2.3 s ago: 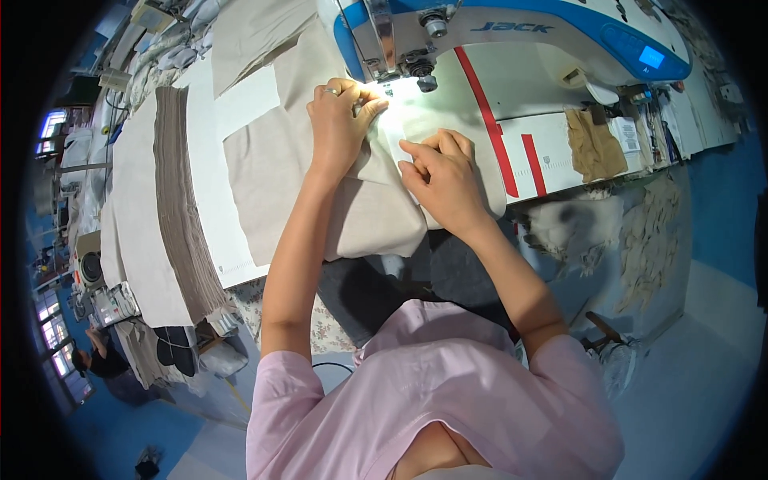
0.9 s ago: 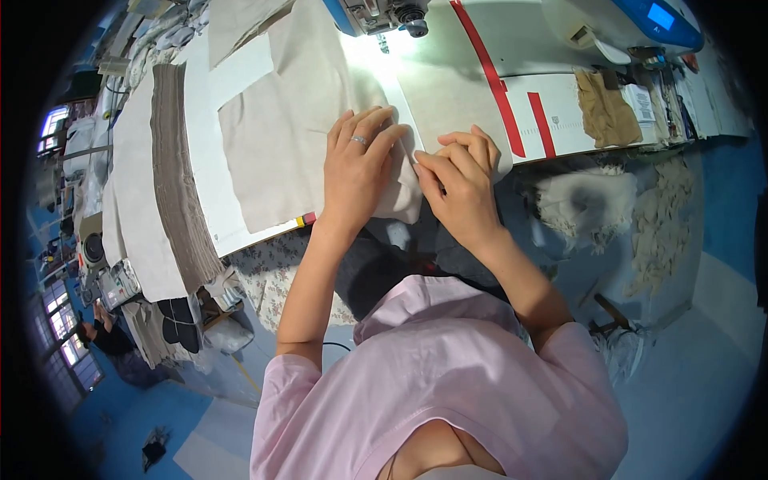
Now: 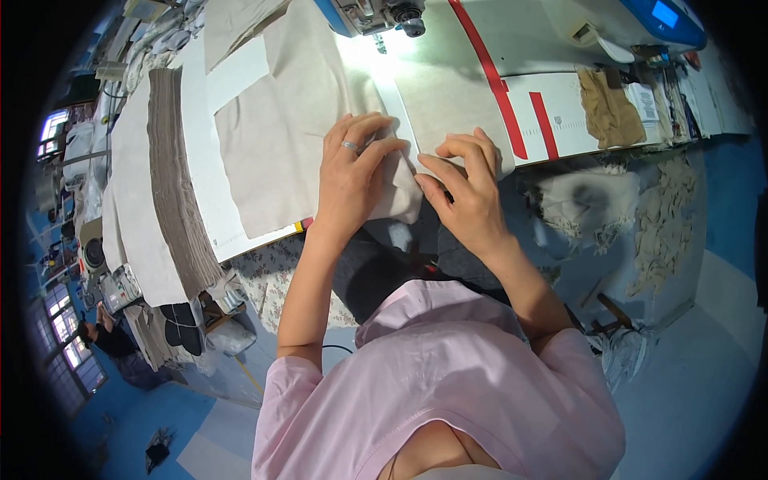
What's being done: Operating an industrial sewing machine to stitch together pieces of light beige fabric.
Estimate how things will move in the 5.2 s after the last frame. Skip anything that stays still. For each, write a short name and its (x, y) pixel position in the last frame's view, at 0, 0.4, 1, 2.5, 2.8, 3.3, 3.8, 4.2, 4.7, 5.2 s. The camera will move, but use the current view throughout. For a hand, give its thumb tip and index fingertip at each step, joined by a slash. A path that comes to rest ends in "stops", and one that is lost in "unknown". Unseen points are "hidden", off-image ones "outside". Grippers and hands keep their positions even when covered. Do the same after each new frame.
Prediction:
beige fabric garment panel: (340, 114) (334, 112) (334, 115) (331, 91) (335, 84) (335, 81) (326, 85) (338, 132) (347, 132) (352, 124)
left hand: (383, 155)/(398, 142) (384, 155)/(397, 142) (389, 159)/(400, 144) (370, 85)/(375, 65) (364, 79)/(371, 59) (360, 74)/(367, 57) (297, 60)/(295, 48) (374, 175)/(353, 175) (365, 97)/(365, 66) (358, 102)/(366, 67)
right hand: (424, 180)/(422, 159) (425, 183)/(417, 164) (427, 182)/(418, 163) (402, 95)/(393, 73) (402, 94)/(395, 78) (403, 94)/(395, 77) (403, 85)/(399, 77) (407, 78)/(406, 65) (417, 95)/(408, 79) (410, 98)/(396, 82)

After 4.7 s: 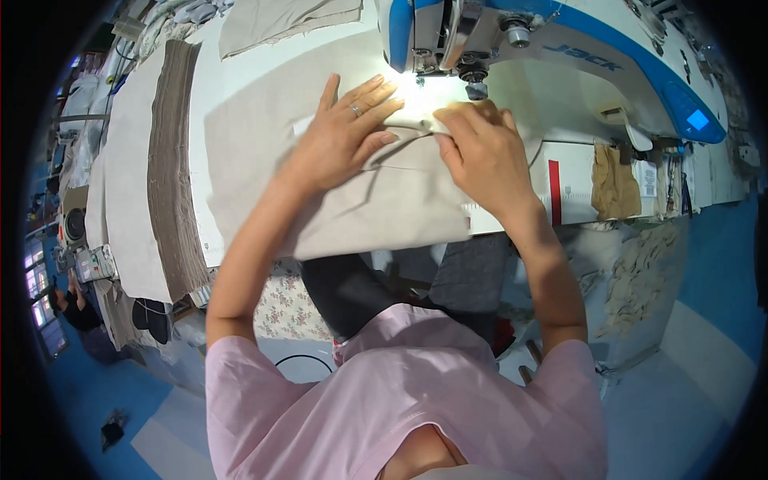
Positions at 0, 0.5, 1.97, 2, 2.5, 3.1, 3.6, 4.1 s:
beige fabric garment panel: (366, 162) (373, 154) (380, 163) (391, 165) (440, 169) (438, 160) (436, 154) (431, 141)
left hand: (390, 129)/(396, 96) (382, 133)/(397, 97) (370, 191)/(343, 149) (393, 212)/(364, 167) (426, 169)/(419, 139) (420, 175)/(422, 134) (417, 138)/(415, 104) (407, 156)/(415, 129)
right hand: (444, 140)/(440, 122) (435, 141)/(426, 122) (442, 151)/(457, 121) (450, 129)/(462, 103) (469, 158)/(458, 122) (450, 173)/(465, 124) (449, 135)/(462, 91) (447, 159)/(446, 121)

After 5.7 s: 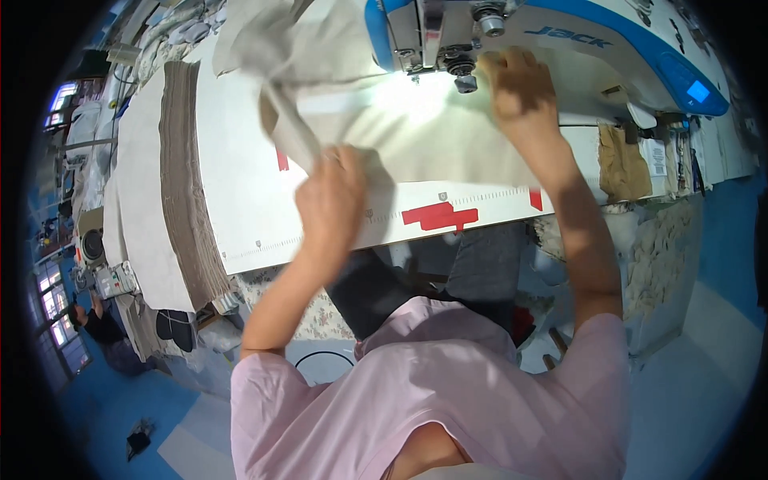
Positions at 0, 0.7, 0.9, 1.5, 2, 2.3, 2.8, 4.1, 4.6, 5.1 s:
beige fabric garment panel: (384, 114) (385, 116) (388, 114) (389, 111) (387, 111) (381, 110) (378, 110) (321, 161) (309, 173) (319, 180)
left hand: (345, 156)/(340, 152) (398, 122)/(396, 88) (394, 112)/(389, 83) (392, 111)/(390, 81) (391, 111)/(388, 83) (395, 112)/(391, 83) (385, 109)/(392, 79) (250, 169)/(239, 159) (269, 214)/(263, 199) (290, 232)/(282, 215)
right hand: (490, 81)/(484, 60) (441, 124)/(450, 88) (436, 122)/(450, 83) (436, 119)/(450, 81) (436, 119)/(449, 84) (440, 119)/(454, 81) (431, 122)/(449, 92) (397, 189)/(407, 177) stops

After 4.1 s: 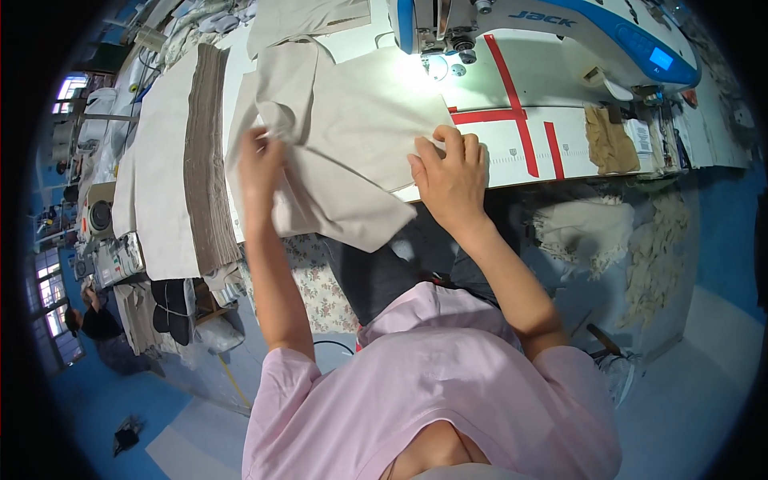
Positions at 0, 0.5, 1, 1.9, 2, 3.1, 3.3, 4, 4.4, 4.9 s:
beige fabric garment panel: (342, 138) (331, 144) (340, 151) (340, 129) (337, 128) (323, 135) (346, 124) (340, 131) stops
small white printed label: hidden hidden hidden hidden hidden hidden hidden (633, 128) (657, 122) (453, 133)
left hand: (274, 141)/(264, 134) (291, 177)/(285, 166) (309, 195)/(302, 181) (419, 140)/(413, 136) (426, 142)/(424, 137) (389, 134)/(388, 135) (331, 141)/(328, 142) (423, 131)/(421, 105) (427, 132)/(423, 105) (422, 120)/(426, 123)
right hand: (412, 160)/(421, 149) (411, 161)/(419, 149) (416, 162)/(421, 150) (635, 136)/(637, 134) (644, 141)/(649, 140) (436, 169)/(453, 128) (450, 172)/(465, 137) (639, 126)/(642, 130) (658, 124)/(659, 126) (460, 118)/(461, 130)

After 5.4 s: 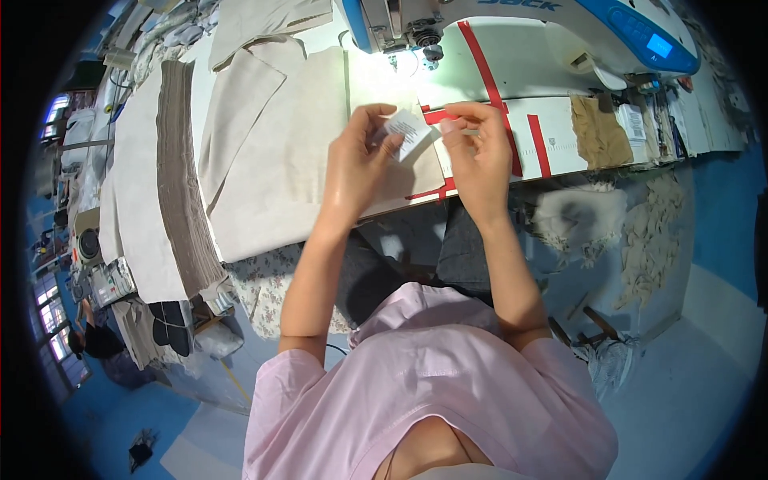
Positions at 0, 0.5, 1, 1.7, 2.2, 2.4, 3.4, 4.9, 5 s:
beige fabric garment panel: (302, 144) (304, 137) (303, 138) (308, 127) (305, 111) (306, 108) (294, 102) (283, 125) (277, 140)
small white printed label: (407, 130) (396, 114) (395, 112) (385, 82) (388, 68) (390, 67) (389, 63) (350, 63) (350, 63)
left hand: (402, 135)/(392, 114) (386, 108)/(379, 97) (381, 110)/(380, 104) (388, 125)/(403, 102) (373, 99)/(390, 80) (374, 100)/(390, 80) (361, 88)/(388, 72) (264, 114)/(258, 96) (261, 142)/(250, 122)
right hand: (452, 119)/(450, 118) (415, 131)/(414, 114) (416, 133)/(413, 113) (410, 128)/(408, 111) (397, 105)/(399, 98) (398, 106)/(402, 99) (403, 106)/(401, 91) (392, 105)/(399, 85) (391, 111)/(396, 91)

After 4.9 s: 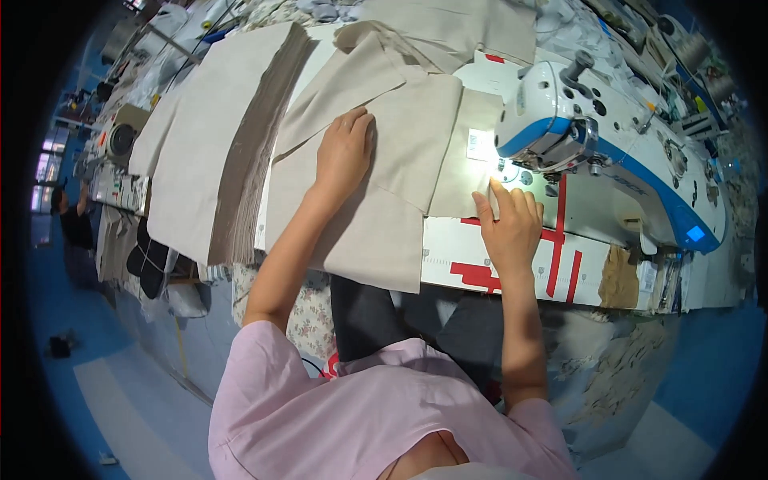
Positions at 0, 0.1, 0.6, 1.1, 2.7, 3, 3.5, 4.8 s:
beige fabric garment panel: (384, 162) (374, 172) (352, 186) (370, 176) (404, 54) stops
beige fabric garment panel: (210, 138) (210, 138) (210, 138) (210, 138) (196, 165) (191, 162) (288, 189) (298, 193)
left hand: (365, 138)/(368, 118) (351, 162)/(351, 138) (325, 167)/(321, 145) (314, 145)/(289, 131) (212, 203)/(215, 207) (193, 191)/(202, 190) (397, 231)/(393, 238) (401, 240)/(398, 247)
right hand: (481, 195)/(493, 182) (477, 200)/(489, 186) (360, 182)/(363, 169) (454, 177)/(451, 161) (343, 230)/(325, 217) (221, 215)/(223, 194) (405, 235)/(398, 241) (423, 236)/(427, 245)

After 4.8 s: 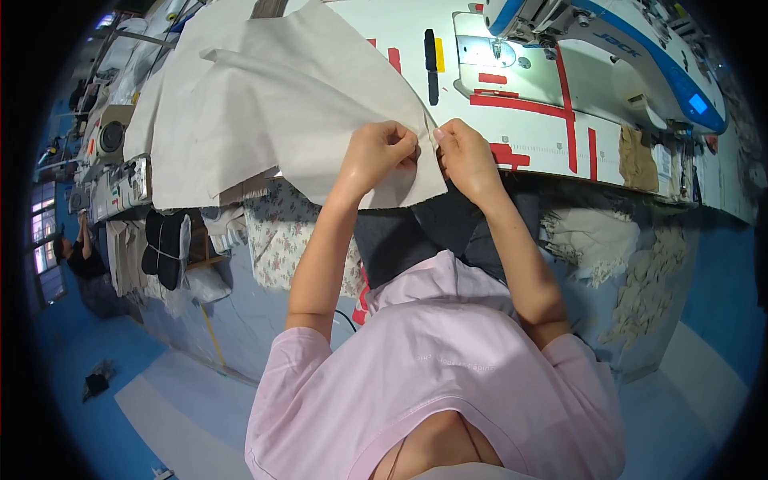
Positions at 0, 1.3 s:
beige fabric garment panel: (300, 108) (405, 109)
left hand: (412, 137)/(410, 146) (453, 76)/(457, 51)
right hand: (434, 130)/(439, 141) (520, 180)/(520, 179)

